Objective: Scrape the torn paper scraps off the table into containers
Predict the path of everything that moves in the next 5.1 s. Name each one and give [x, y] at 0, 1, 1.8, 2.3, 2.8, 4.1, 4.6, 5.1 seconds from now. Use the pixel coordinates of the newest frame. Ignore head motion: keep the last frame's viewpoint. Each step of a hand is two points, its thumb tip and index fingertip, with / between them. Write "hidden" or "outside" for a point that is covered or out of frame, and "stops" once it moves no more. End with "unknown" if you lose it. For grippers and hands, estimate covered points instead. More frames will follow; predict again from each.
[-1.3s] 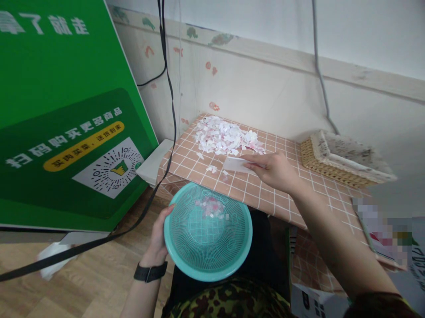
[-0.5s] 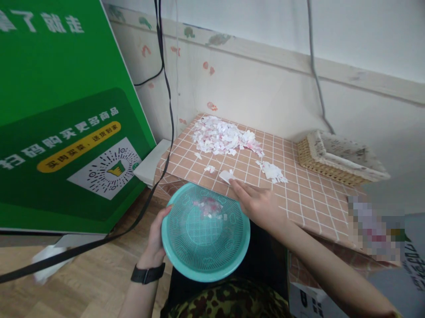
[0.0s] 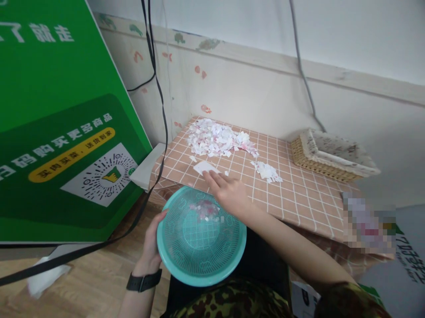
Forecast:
white plastic scraper card: [207, 170] [230, 179] [227, 182] [216, 181] [231, 180] [239, 177] [241, 178] [230, 171]
right hand: [216, 184]/[206, 173] [245, 188]/[233, 177] [237, 200]/[226, 189] [224, 196]/[214, 186] [240, 195]/[229, 184] [245, 174]/[244, 164] [246, 174]/[245, 165] [237, 176]/[234, 165]

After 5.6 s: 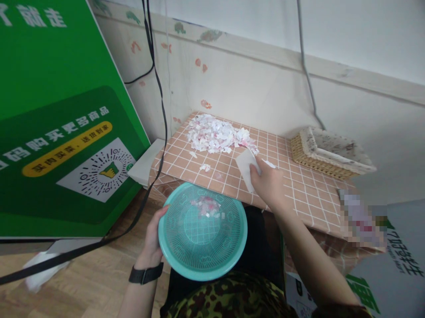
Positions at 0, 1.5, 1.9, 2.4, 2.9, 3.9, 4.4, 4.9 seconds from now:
white plastic scraper card: [248, 169] [234, 163] [216, 164] [227, 176] [221, 182] [221, 166] [218, 166] [223, 168]
right hand: [254, 165]/[253, 155] [246, 165]/[241, 156] [225, 162]/[218, 155] [239, 180]/[233, 173] [231, 189]/[220, 179] [232, 169]/[224, 162] stops

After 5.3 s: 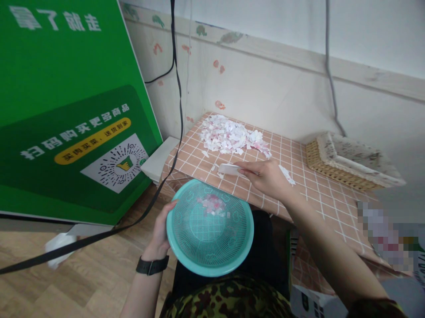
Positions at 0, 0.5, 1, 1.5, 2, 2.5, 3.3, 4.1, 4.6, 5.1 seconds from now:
white plastic scraper card: [231, 170] [232, 170] [240, 167] [237, 175] [237, 184] [242, 183] [245, 162] [253, 160] [246, 160] [252, 160]
right hand: [243, 170]/[235, 166] [244, 170]/[235, 166] [251, 166]/[244, 160] [249, 177]/[239, 170] [247, 194]/[238, 184] [259, 195]/[247, 184] [255, 161]/[248, 154] [259, 156]/[256, 148] [253, 156]/[248, 148] [262, 160]/[258, 150]

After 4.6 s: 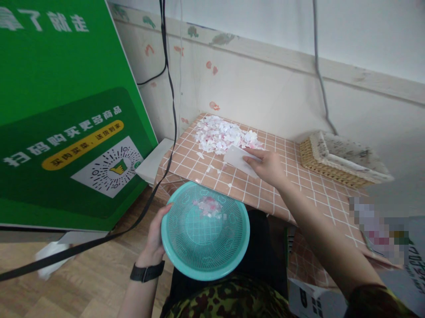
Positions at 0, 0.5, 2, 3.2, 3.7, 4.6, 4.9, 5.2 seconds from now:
white plastic scraper card: [240, 161] [247, 160] [227, 165] [234, 172] [227, 163] [234, 152] [236, 153] [245, 151]
right hand: [247, 157]/[242, 149] [256, 160]/[252, 150] [236, 167]/[230, 158] [244, 172]/[237, 165] [236, 163]/[227, 157] [238, 148]/[231, 143] [239, 148]/[231, 144] [247, 145]/[240, 140]

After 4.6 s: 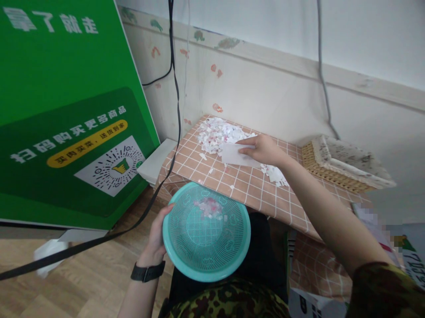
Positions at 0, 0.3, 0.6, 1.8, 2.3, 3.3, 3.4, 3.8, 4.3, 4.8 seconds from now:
white plastic scraper card: [238, 155] [239, 156] [248, 154] [265, 160] [249, 155] [245, 153] [242, 151] [259, 155] [247, 166] [254, 169]
right hand: [242, 150]/[234, 145] [243, 150]/[234, 146] [250, 148]/[244, 143] [265, 152]/[263, 145] [252, 148]/[248, 143] [249, 145]/[246, 141] [248, 146]/[243, 139] [262, 148]/[257, 143] [254, 171]/[250, 155] [263, 166]/[259, 154]

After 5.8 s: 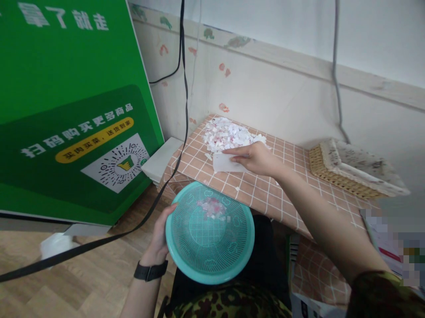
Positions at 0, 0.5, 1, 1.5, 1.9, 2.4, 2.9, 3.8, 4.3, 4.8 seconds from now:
white plastic scraper card: [228, 163] [229, 162] [229, 149] [221, 157] [217, 148] [225, 159] [227, 162] [245, 160] [246, 165] [264, 161]
right hand: [234, 158]/[223, 152] [234, 158]/[222, 152] [233, 146]/[225, 137] [231, 161]/[219, 153] [223, 149]/[213, 142] [235, 154]/[227, 157] [238, 158]/[230, 160] [248, 153]/[244, 152] [251, 158]/[242, 152] [268, 154]/[263, 147]

